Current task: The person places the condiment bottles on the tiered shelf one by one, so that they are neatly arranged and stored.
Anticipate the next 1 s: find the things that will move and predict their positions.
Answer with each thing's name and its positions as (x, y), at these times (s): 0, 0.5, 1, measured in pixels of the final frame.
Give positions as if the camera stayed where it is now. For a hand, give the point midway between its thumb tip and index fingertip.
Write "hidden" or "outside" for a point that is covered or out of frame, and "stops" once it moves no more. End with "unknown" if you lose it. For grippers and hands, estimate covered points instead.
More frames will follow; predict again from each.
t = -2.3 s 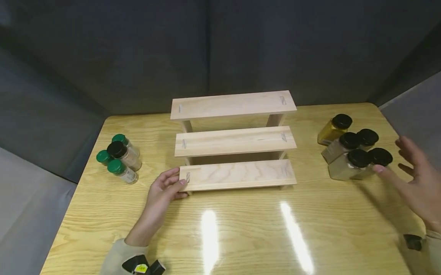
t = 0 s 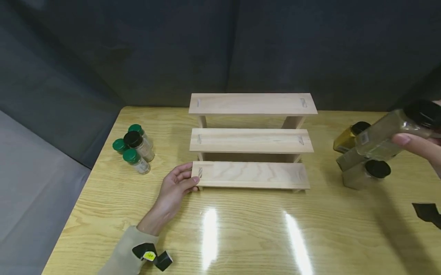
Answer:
black-lidded jar of olive-brown spice: hidden (334, 105) (300, 88)

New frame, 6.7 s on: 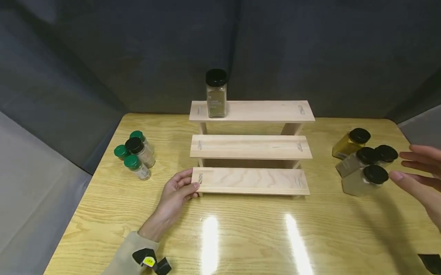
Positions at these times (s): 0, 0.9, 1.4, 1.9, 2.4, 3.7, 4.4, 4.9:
black-lidded jar of off-white powder: (364, 180) (364, 180) (364, 180) (364, 180) (365, 181) (367, 173) (349, 149) (321, 127)
right hand: (401, 155) (386, 167) (375, 170) (374, 173) (371, 174) (379, 164) (361, 138) (332, 114)

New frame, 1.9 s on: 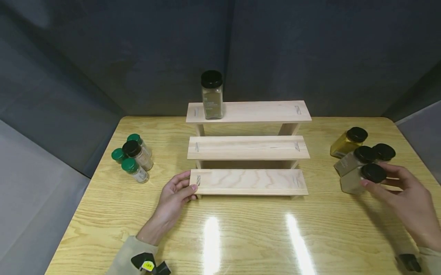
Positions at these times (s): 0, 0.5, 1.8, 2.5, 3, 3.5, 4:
black-lidded jar of off-white powder: (362, 179) (362, 180) (364, 172) (344, 148) (316, 127) (288, 110) (270, 98)
right hand: (372, 171) (369, 173) (376, 162) (358, 137) (327, 114) (299, 99) (279, 87)

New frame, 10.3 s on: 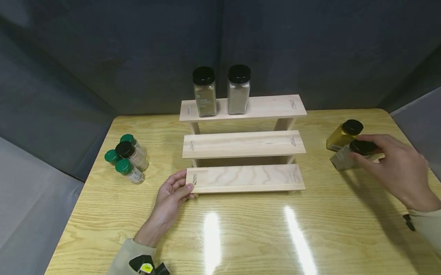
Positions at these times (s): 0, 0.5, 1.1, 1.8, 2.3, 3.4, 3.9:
black-lidded jar of grey powder: (350, 155) (350, 155) (351, 154) (354, 159) (359, 155) (337, 113) (317, 97)
right hand: (359, 146) (355, 144) (356, 146) (358, 150) (365, 138) (343, 93) (324, 82)

